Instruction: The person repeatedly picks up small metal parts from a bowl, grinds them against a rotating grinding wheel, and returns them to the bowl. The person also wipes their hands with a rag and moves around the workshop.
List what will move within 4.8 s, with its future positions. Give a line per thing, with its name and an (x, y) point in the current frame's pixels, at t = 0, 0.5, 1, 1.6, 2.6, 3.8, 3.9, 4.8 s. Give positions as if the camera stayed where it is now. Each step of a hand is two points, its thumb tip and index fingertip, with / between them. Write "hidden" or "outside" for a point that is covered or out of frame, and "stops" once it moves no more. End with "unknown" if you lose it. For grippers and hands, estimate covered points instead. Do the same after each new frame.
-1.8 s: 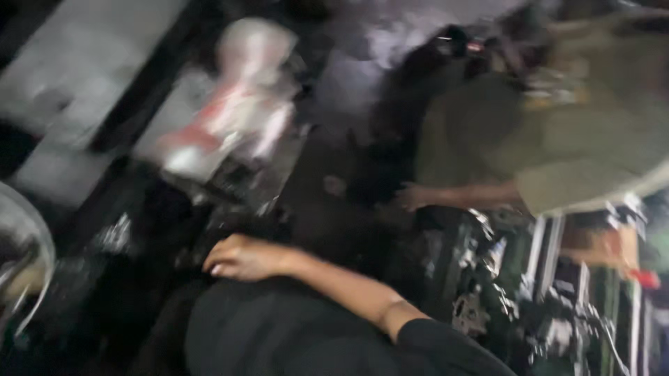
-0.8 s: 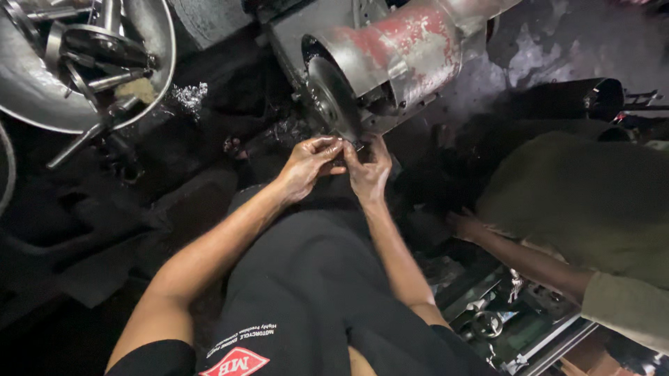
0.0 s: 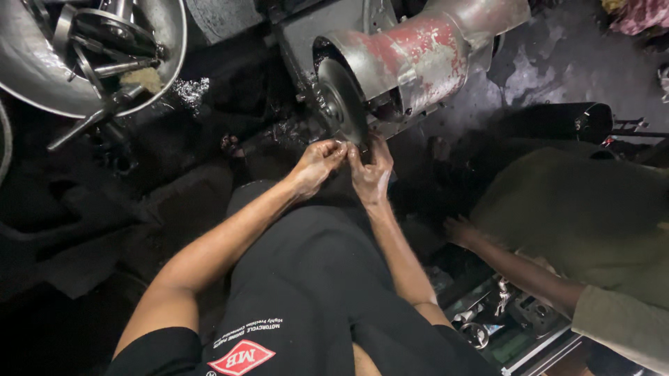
right hand: (352, 144)/(362, 133) (351, 146)/(364, 136) (354, 148)/(365, 137) (356, 146)/(367, 135) (355, 146)/(366, 135) (358, 150)/(346, 153) stops

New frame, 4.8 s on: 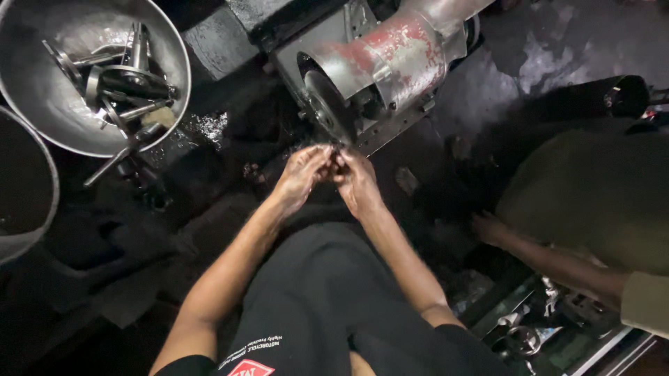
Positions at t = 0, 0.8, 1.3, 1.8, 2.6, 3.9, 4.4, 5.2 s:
small metal gear: (336, 153) (293, 184) hidden hidden hidden (257, 136) (335, 160) (353, 150)
left hand: (330, 147)/(340, 150) (278, 182)/(277, 181) (4, 152)/outside (0, 198)/outside (44, 202)/(28, 188) (271, 149)/(247, 134) (325, 165)/(319, 148) (342, 153)/(345, 147)
right hand: (350, 150)/(344, 153) (329, 187)/(328, 182) (250, 172)/(250, 170) (212, 179)/(214, 177) (235, 185)/(238, 185) (289, 154)/(285, 149) (338, 169)/(342, 157) (348, 154)/(358, 139)

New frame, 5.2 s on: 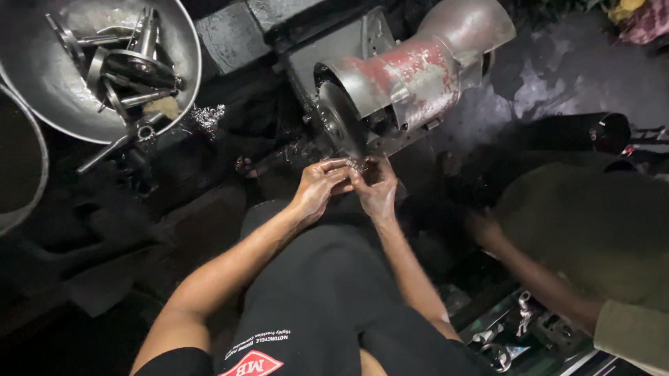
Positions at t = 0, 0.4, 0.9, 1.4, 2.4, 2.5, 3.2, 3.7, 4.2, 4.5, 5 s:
left hand: (346, 167)/(350, 161) (349, 170)/(355, 165) (355, 173)/(364, 175) (354, 172)/(361, 172) (351, 174)/(359, 174) (348, 174)/(356, 171) (352, 167)/(361, 162) (347, 170)/(350, 166) (346, 169)/(351, 168) (351, 167)/(357, 165) (348, 169)/(354, 163)

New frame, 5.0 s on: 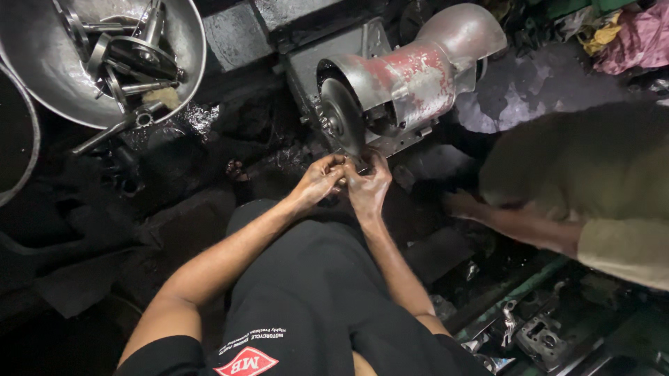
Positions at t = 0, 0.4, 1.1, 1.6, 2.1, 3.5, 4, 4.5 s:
small metal gear: (360, 164) (359, 164) (326, 203) (253, 181) (148, 102) (129, 71) stops
left hand: (345, 168)/(350, 163) (345, 168)/(350, 163) (315, 206)/(319, 188) (222, 193)/(215, 167) (119, 112)/(96, 95) outside outside outside
right hand: (349, 160)/(358, 151) (349, 158)/(358, 150) (321, 201)/(326, 193) (234, 187)/(236, 172) (156, 146)/(151, 138) (204, 170)/(202, 170) (195, 162)/(194, 164) (181, 157)/(178, 159)

